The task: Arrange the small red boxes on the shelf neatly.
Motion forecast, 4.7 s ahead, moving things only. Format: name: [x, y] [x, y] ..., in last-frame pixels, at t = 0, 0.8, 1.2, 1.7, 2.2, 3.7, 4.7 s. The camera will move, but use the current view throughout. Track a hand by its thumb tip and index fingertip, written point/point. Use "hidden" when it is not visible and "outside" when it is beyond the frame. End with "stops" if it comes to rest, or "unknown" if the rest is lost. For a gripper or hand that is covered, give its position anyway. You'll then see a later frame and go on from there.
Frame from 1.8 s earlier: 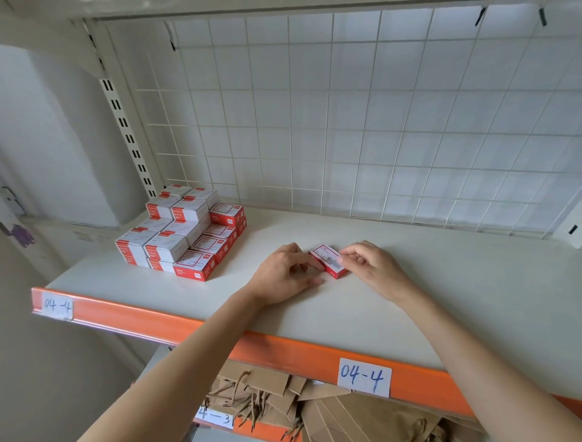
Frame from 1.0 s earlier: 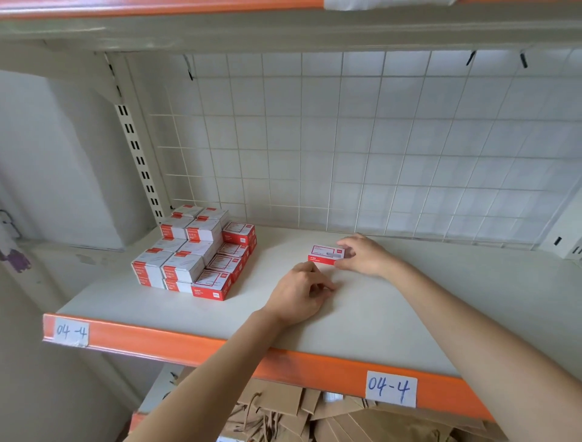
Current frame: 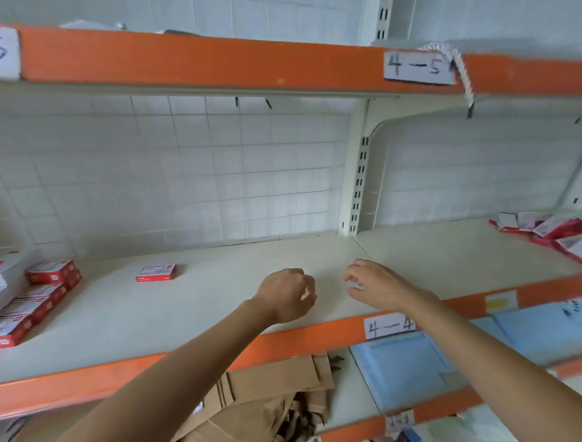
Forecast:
small squarish red and white box: hidden outside outside outside [530, 259] [190, 289] [167, 281]
left hand: [318, 287]/[317, 286] [491, 252]/[489, 255] [515, 246]/[513, 250] [537, 252]/[536, 257] [463, 277]/[459, 280] [141, 320]/[144, 321] [167, 282]/[169, 281]
right hand: [350, 284]/[345, 276] [519, 249]/[513, 243] [548, 241]/[537, 234] outside/[558, 238] [484, 273]/[464, 257] [191, 305]/[179, 287] [218, 285]/[205, 280]

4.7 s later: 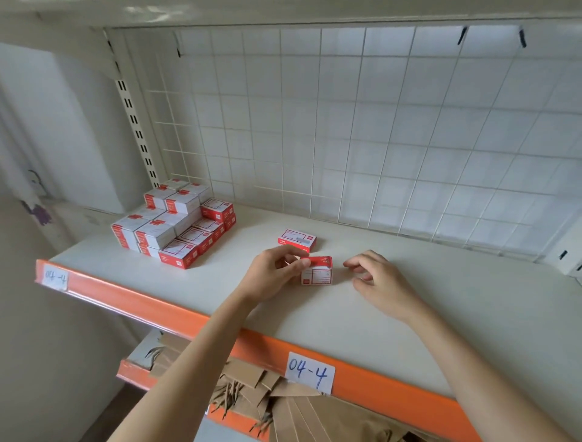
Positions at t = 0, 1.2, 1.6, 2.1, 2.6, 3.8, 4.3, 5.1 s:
small squarish red and white box: [316, 271] [317, 270] [312, 266] [214, 229] [194, 217] hidden hidden hidden
left hand: [308, 259]/[309, 257] [318, 282]/[299, 275] [287, 283]/[291, 276] [209, 259]/[213, 251] [198, 259]/[204, 256] outside outside outside
right hand: [357, 280]/[344, 267] [326, 284]/[324, 268] [298, 274]/[309, 255] [212, 237]/[225, 219] [205, 226]/[212, 209] outside outside outside

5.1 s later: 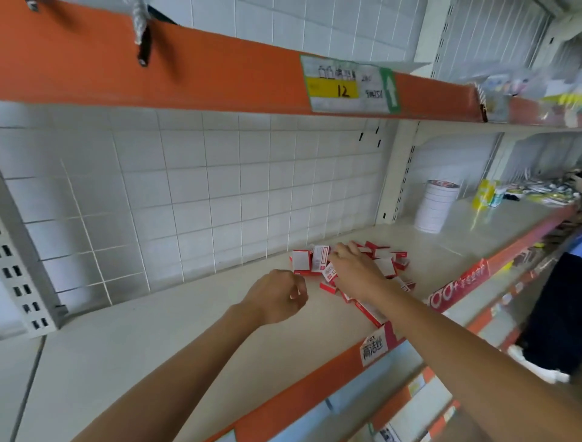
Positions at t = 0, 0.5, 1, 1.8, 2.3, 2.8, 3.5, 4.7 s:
small flat red and white box: [332, 271] [332, 271] [229, 338] hidden hidden outside outside outside
left hand: [302, 291]/[306, 295] [317, 286]/[318, 287] [200, 380]/[203, 380] unknown
right hand: [336, 272]/[329, 251] [336, 274]/[327, 253] [226, 351]/[220, 322] unknown

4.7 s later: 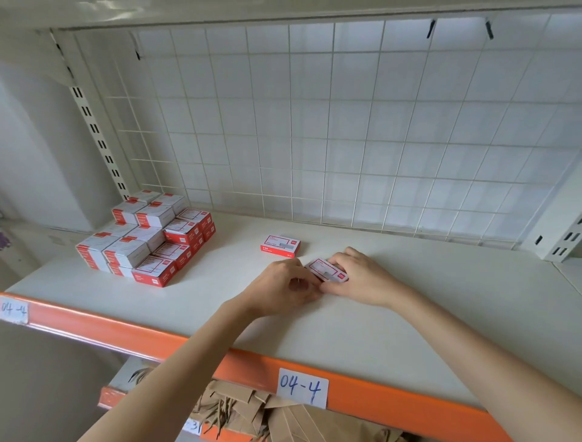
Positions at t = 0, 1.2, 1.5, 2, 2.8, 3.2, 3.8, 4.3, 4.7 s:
small flat red and white box: [326, 271] [312, 250] stops
small flat red and white box: outside outside outside outside outside outside outside outside [342, 318]
left hand: [317, 293]/[318, 287] [411, 321]/[411, 311] outside outside outside outside outside outside [330, 436]/[321, 424]
right hand: [317, 284]/[324, 265] [441, 305]/[429, 286] outside outside outside outside outside outside [341, 335]/[333, 299]

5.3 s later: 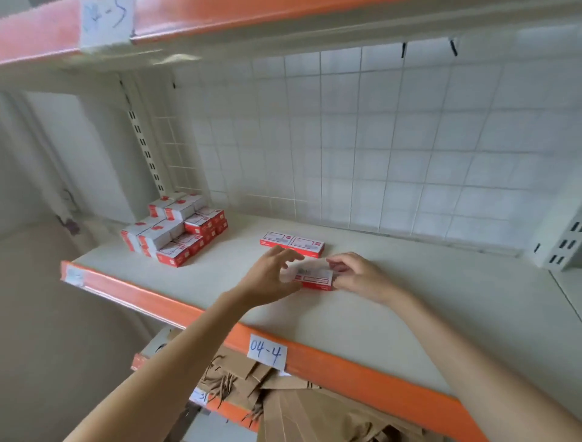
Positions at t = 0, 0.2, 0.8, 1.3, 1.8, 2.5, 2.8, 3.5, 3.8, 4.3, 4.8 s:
small flat red and white box: [314, 278] [313, 277] [310, 275] [307, 268] [308, 273] [264, 250] stops
left hand: [302, 284]/[303, 259] [304, 286]/[307, 261] [299, 261]/[301, 264] [307, 285]/[294, 268] [288, 285]/[290, 280] [273, 282]/[277, 280] [334, 299]/[339, 296] outside outside outside outside
right hand: [327, 283]/[323, 261] [343, 275]/[332, 263] [349, 273]/[337, 265] [338, 275]/[334, 272] [295, 284]/[302, 265] [286, 260]/[290, 243] [358, 292]/[361, 277] outside outside unknown

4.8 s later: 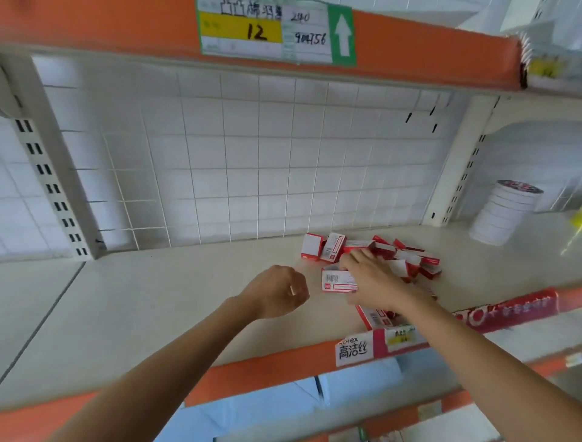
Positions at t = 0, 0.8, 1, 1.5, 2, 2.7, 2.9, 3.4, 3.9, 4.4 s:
small flat red and white box: [339, 281] outside outside outside outside outside outside outside outside outside
left hand: [304, 292]/[304, 298] outside outside outside outside outside outside outside outside outside
right hand: [343, 292]/[340, 264] outside outside outside outside outside outside outside outside outside

